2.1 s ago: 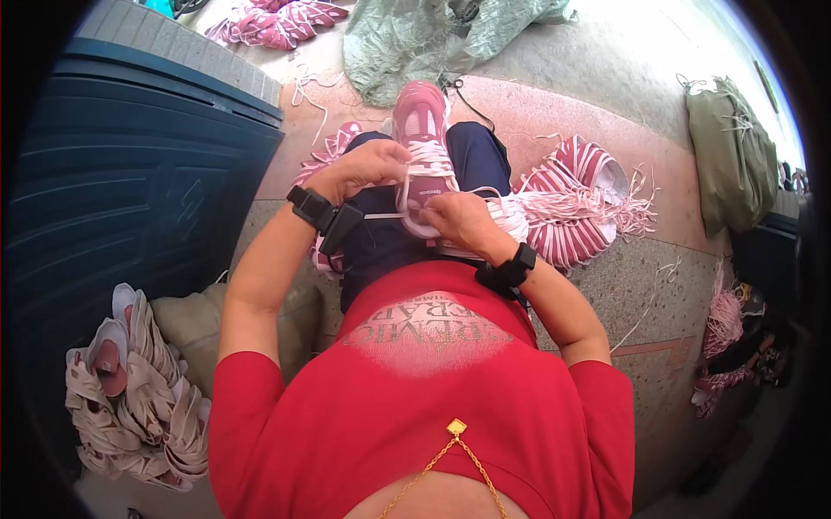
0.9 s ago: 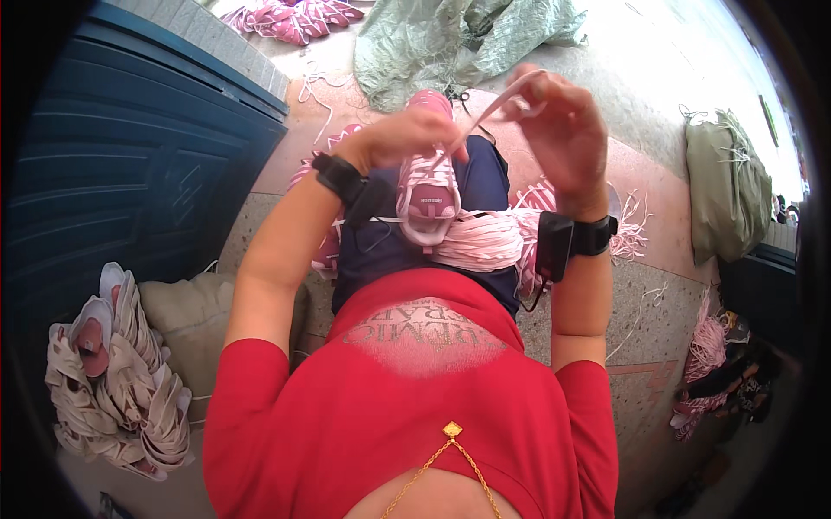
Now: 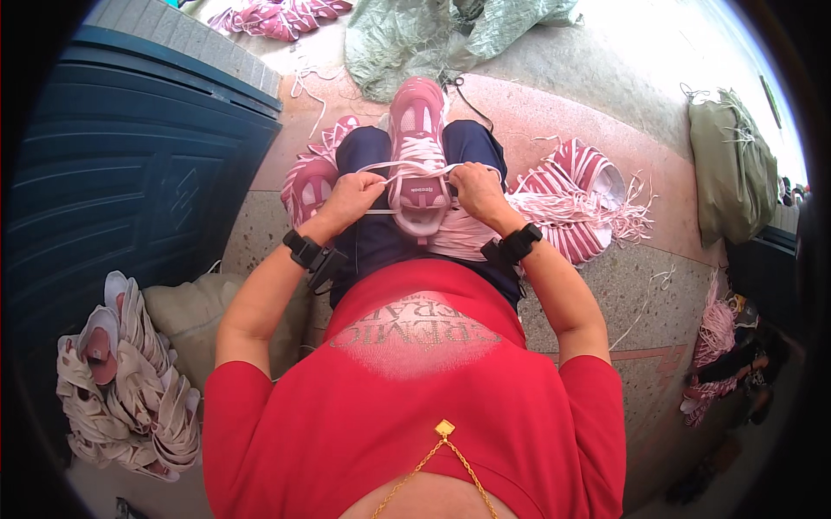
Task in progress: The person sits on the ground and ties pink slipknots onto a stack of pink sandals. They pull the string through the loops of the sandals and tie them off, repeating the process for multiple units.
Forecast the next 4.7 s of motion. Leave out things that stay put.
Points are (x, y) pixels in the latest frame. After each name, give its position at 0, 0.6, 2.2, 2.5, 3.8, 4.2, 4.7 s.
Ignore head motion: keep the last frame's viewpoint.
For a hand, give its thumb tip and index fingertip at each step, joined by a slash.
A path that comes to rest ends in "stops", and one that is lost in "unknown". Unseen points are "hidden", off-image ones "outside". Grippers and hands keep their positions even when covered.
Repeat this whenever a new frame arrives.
pink shoe upper with tied laces: (418, 156) (420, 157) (418, 154) (418, 154) (436, 154) (435, 149) (419, 150)
strung stack of pink shoe uppers: (313, 175) (313, 175) (313, 175) (313, 175) (314, 173) (314, 180) (274, 160)
left hand: (383, 185)/(384, 185) (383, 187)/(381, 189) (285, 161)/(286, 158) (104, 313)/(104, 310) (304, 167)/(306, 179) (290, 227)/(296, 222) (238, 162)/(234, 151)
right hand: (456, 180)/(456, 183) (456, 189)/(457, 188) (523, 132)/(532, 122) (535, 158)/(540, 147) (426, 137)/(456, 115) (421, 135)/(445, 115) (417, 129)/(445, 110)

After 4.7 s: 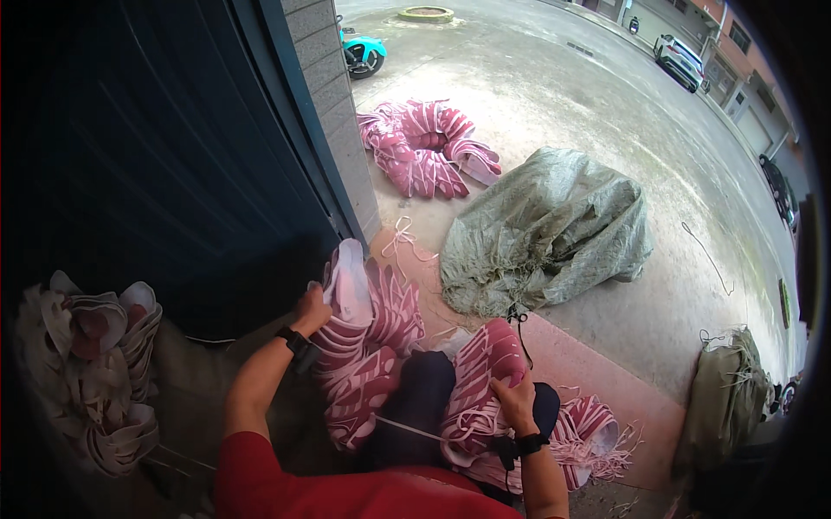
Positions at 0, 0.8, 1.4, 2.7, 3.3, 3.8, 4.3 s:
strung stack of pink shoe uppers: (367, 344) (422, 300) (395, 288) (395, 293) (386, 295) (362, 288) (375, 328)
pink and white shoe upper: hidden hidden (435, 304) (443, 295) (486, 244) (476, 325) (510, 366)
left hand: (321, 305)/(321, 290) (385, 299)/(400, 285) (384, 319)/(376, 300) (410, 348)/(407, 332) (383, 231)/(373, 239) (373, 339)/(361, 339) (444, 397)/(433, 395)
right hand: (494, 381)/(518, 368) (471, 288)/(479, 289) (440, 297)/(433, 318) (454, 298)/(450, 297) (521, 254)/(508, 239) (507, 332)/(496, 319) (535, 370)/(525, 363)

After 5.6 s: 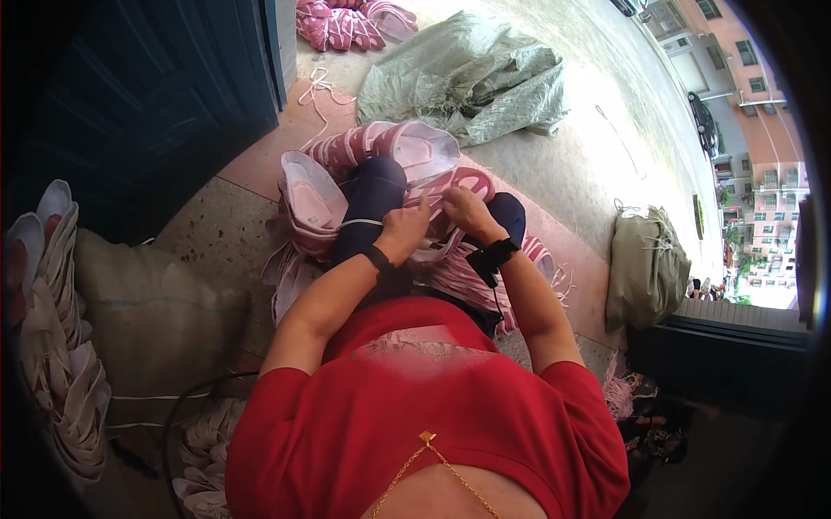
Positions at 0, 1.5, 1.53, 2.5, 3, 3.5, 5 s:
strung stack of pink shoe uppers: (331, 182) (331, 182) (331, 182) (331, 182) (309, 207) (321, 163) (332, 164)
pink and white shoe upper: (461, 208) (437, 179) (438, 180) (443, 185) stops
pink shoelace: hidden hidden hidden hidden (473, 222) (546, 144) (386, 206)
left hand: (417, 218)/(419, 194) (415, 210)/(406, 200) (416, 208)/(407, 198) (272, 307)/(252, 317) (227, 247)/(224, 243) (266, 161)/(244, 155) (297, 163)/(290, 164)
right hand: (448, 204)/(446, 188) (455, 200)/(459, 195) (455, 199)/(459, 194) (462, 232)/(466, 226) (488, 223)/(485, 227) (526, 173)/(510, 169) (354, 166)/(356, 176)

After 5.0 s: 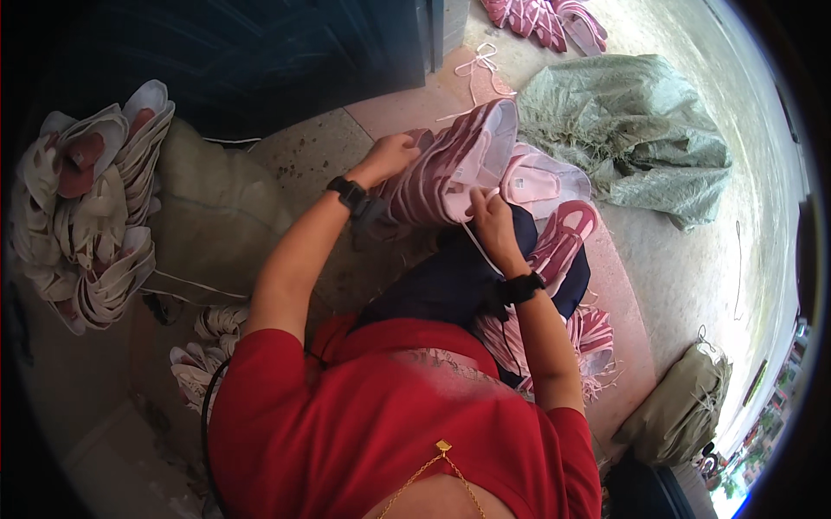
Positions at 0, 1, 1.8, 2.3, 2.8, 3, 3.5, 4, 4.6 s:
strung stack of pink shoe uppers: (454, 169) (485, 176) stops
pink and white shoe upper: (558, 249) (558, 249) (542, 244) (550, 245) (551, 250) (558, 259) (540, 250) stops
pink shoelace: (483, 247) (558, 303) (561, 320) (566, 320) (569, 324) (586, 269) (572, 240) (567, 233) (559, 232)
left hand: (418, 152)/(412, 147) (545, 326)/(545, 321) (511, 267)/(511, 260) (522, 277)/(541, 274) (524, 286)/(536, 281) (536, 287)/(549, 281) (562, 234)/(569, 224) (560, 236)/(570, 222) (551, 219)/(565, 209)
right hand: (472, 191)/(471, 198) (572, 294)/(559, 284) (537, 281)/(539, 287) (540, 283)/(541, 287) (546, 292)/(552, 286) (587, 278)/(591, 265) (574, 251)/(573, 251) (569, 245)/(567, 247) (565, 238)/(566, 233)

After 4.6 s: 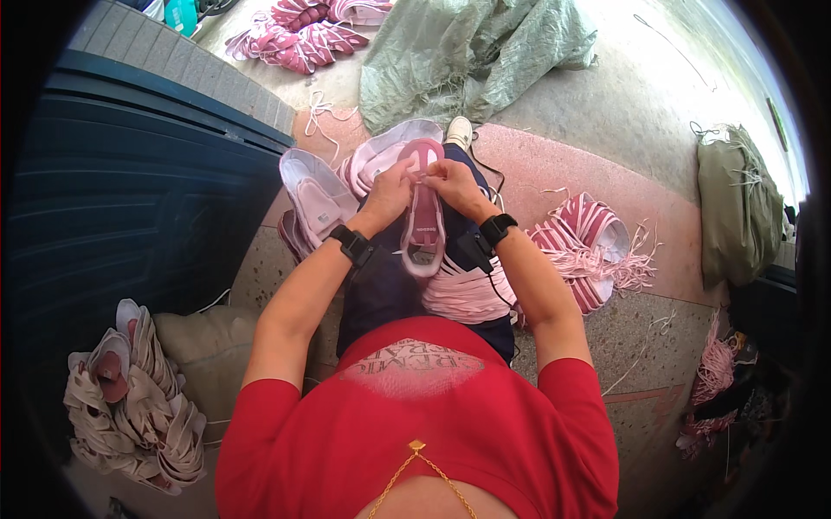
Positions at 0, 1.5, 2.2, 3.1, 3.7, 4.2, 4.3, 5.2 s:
pink shoelace: (421, 180) (430, 197) (445, 181) (432, 180) (421, 182) (431, 180) (431, 181) (465, 206)
left hand: (405, 178)/(411, 160) (147, 193)/(144, 180) (443, 181)/(441, 186) (430, 179)/(432, 182) (397, 173)/(393, 157) (425, 191)/(419, 189) (427, 192)/(420, 189) (422, 199)/(428, 195)
right hand: (426, 181)/(427, 176) (699, 217)/(691, 206) (452, 192)/(454, 196) (445, 180)/(446, 178) (436, 197)/(442, 184) (442, 195)/(440, 187) (442, 196)/(438, 187) (585, 262)/(576, 256)

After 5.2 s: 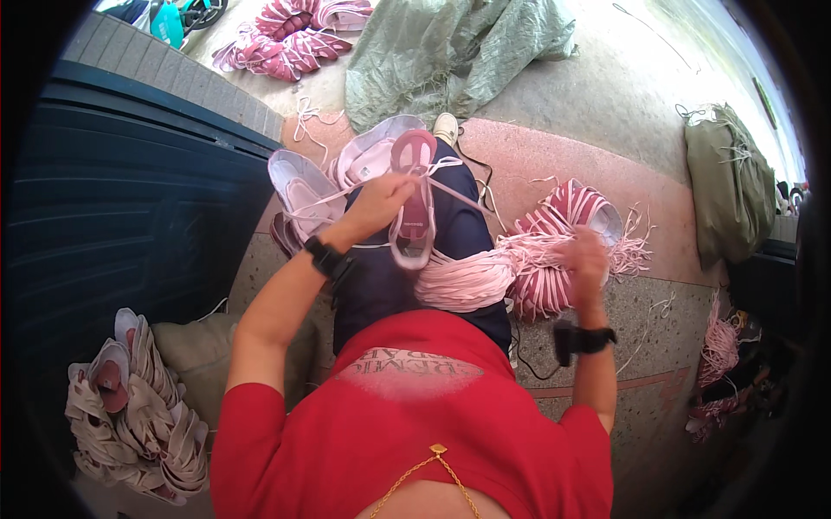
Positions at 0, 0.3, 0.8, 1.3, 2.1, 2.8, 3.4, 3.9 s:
pink and white shoe upper: (413, 200) (416, 202) (409, 202) (408, 199) (409, 199) (407, 199) (402, 198) (407, 183)
pink shoelace: (452, 192) (508, 222) (479, 202) (387, 182) (406, 165) (408, 173) (419, 214) (438, 188)
left hand: (410, 187)/(415, 184) (428, 166)/(438, 156) (413, 153)/(423, 139) (382, 193)/(386, 193) (399, 170)/(394, 173) (399, 185)/(395, 177) (404, 213)/(405, 198) (468, 237)/(474, 235)
right hand: (576, 242)/(567, 237) (718, 372)/(712, 382) (694, 307)/(691, 315) (398, 180)/(409, 172) (413, 161)/(417, 176) (404, 182)/(412, 185) (437, 264)/(447, 259) (470, 179)/(460, 194)

